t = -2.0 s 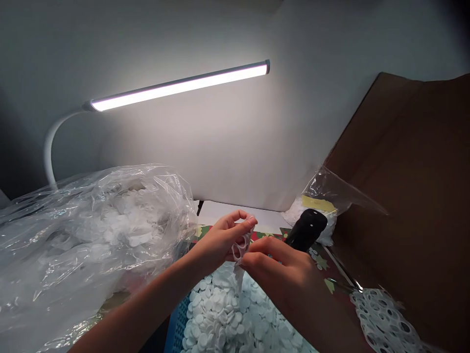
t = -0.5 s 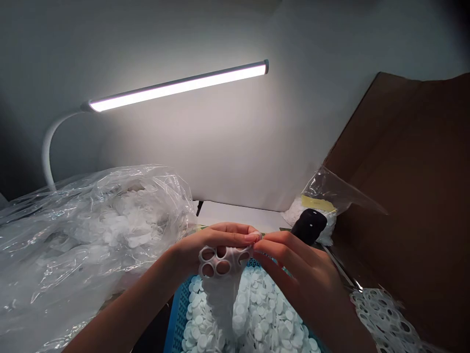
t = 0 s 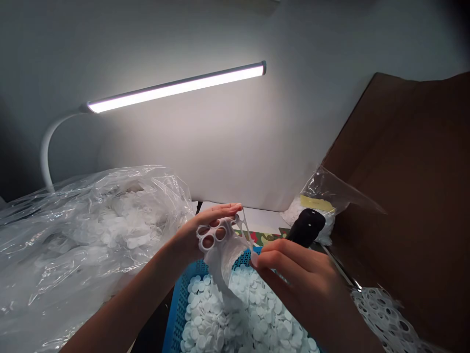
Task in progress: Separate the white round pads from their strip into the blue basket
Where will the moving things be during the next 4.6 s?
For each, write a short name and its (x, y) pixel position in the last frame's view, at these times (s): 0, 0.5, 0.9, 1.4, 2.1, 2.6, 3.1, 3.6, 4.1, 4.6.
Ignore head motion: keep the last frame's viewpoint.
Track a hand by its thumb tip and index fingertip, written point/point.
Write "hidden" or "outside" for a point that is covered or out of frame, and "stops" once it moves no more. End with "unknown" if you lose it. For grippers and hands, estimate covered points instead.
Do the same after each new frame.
white perforated pad strip: (222, 247) (227, 249) (230, 250) (230, 244) (231, 243) (236, 248) (231, 242) (222, 236) (222, 246) (227, 259)
right hand: (265, 259)/(263, 276) (252, 262)/(245, 259) (247, 256)/(241, 256) (254, 255)/(250, 269) (248, 268)/(242, 258) (247, 264)/(237, 265) (246, 256)/(234, 255) (247, 279)/(247, 295) (250, 257)/(243, 241) (255, 255)/(247, 253)

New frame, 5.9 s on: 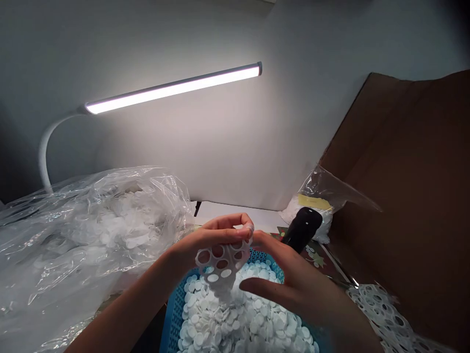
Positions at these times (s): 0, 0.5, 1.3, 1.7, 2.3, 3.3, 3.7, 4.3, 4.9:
white perforated pad strip: (222, 265) (238, 262) (234, 275) (215, 234) (222, 259) (220, 240) (218, 249) (219, 246) (229, 255)
left hand: (250, 230)/(246, 237) (254, 226)/(243, 222) (259, 232)/(246, 256) (225, 192)/(220, 205) (253, 224)/(233, 231) (235, 202)/(224, 215) (246, 217)/(231, 226) (246, 216)/(231, 224) (254, 225)/(240, 233)
right hand: (244, 279)/(238, 246) (255, 248)/(252, 252) (258, 243)/(262, 259) (260, 260)/(266, 272) (250, 252)/(244, 245) (255, 276)/(251, 289) (259, 264)/(249, 264) (259, 262)/(255, 275) (252, 274)/(244, 265)

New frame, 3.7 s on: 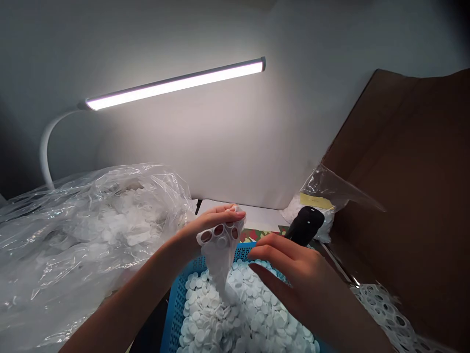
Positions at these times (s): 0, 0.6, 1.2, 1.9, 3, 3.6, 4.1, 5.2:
white perforated pad strip: (220, 247) (221, 244) (231, 253) (231, 254) (226, 245) (228, 246) stops
left hand: (248, 215)/(233, 225) (248, 215)/(233, 222) (256, 223)/(242, 231) (251, 237)/(239, 238) (243, 221)/(234, 227) (244, 222)/(237, 231) (238, 218)/(231, 229) (245, 220)/(245, 228)
right hand: (261, 263)/(250, 263) (261, 260)/(257, 273) (253, 273)/(246, 264) (237, 255)/(237, 255) (238, 286)/(240, 276) (234, 254)/(230, 253) (235, 262)/(237, 269) (246, 245)/(250, 222)

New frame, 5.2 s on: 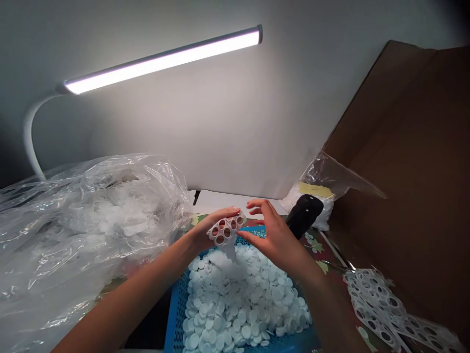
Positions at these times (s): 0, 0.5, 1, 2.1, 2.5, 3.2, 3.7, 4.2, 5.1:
white perforated pad strip: (227, 234) (236, 239) (233, 238) (235, 241) (230, 232) (235, 240) (237, 240) (237, 241) (227, 233)
left hand: (240, 209)/(240, 217) (246, 216)/(249, 214) (244, 219)/(236, 225) (238, 220)/(235, 226) (232, 210)/(232, 217) (247, 221)/(243, 219) (244, 221)/(239, 214) (246, 225)/(240, 218) (234, 217)/(228, 218)
right hand: (241, 233)/(245, 211) (253, 224)/(259, 226) (253, 213)/(257, 219) (249, 229)/(256, 231) (260, 228)/(264, 233) (244, 227)/(246, 232) (250, 224)/(247, 230) (248, 230)/(246, 237) (263, 249)/(272, 258)

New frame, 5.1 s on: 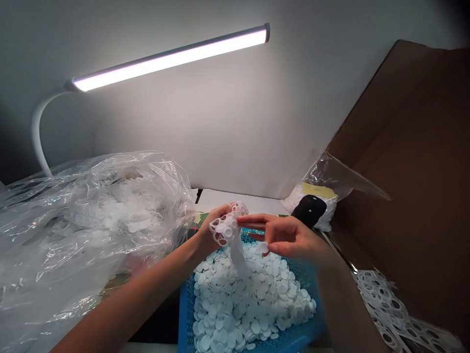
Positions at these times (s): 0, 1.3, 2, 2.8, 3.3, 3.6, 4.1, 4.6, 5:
white perforated pad strip: (230, 231) (247, 235) (242, 231) (246, 235) (246, 225) (243, 227) (242, 234) stops
left hand: (237, 215)/(231, 217) (260, 222)/(254, 231) (246, 209)/(254, 212) (249, 211)/(253, 217) (256, 219)/(247, 219) (252, 221)/(246, 222) (238, 222)/(235, 225) (235, 221)/(231, 221) (235, 216)/(236, 219)
right hand: (267, 247)/(276, 257) (255, 219)/(256, 224) (271, 208)/(268, 214) (277, 208)/(279, 214) (259, 218)/(256, 218) (254, 221)/(252, 222) (254, 230)/(272, 225) (272, 242)/(281, 233) (254, 234)/(252, 225)

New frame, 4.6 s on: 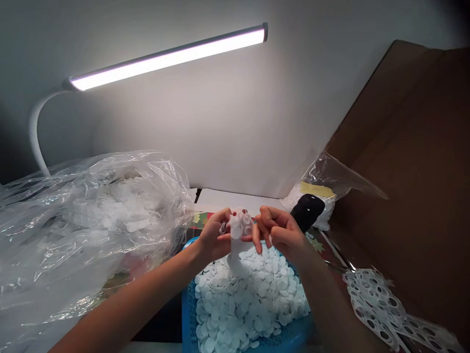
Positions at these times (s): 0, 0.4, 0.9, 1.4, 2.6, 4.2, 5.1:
white perforated pad strip: (239, 232) (237, 234) (232, 241) (232, 242) (236, 245) (233, 242) (232, 239)
left hand: (234, 220)/(230, 220) (234, 215)/(234, 218) (248, 213)/(242, 227) (249, 211)/(233, 221) (249, 225)/(245, 232) (240, 213)/(239, 219) (240, 210)/(237, 215)
right hand: (271, 240)/(279, 232) (253, 233)/(251, 223) (240, 233)/(239, 230) (240, 238)/(244, 244) (247, 242)/(245, 242) (249, 239)/(249, 234) (257, 253)/(253, 252)

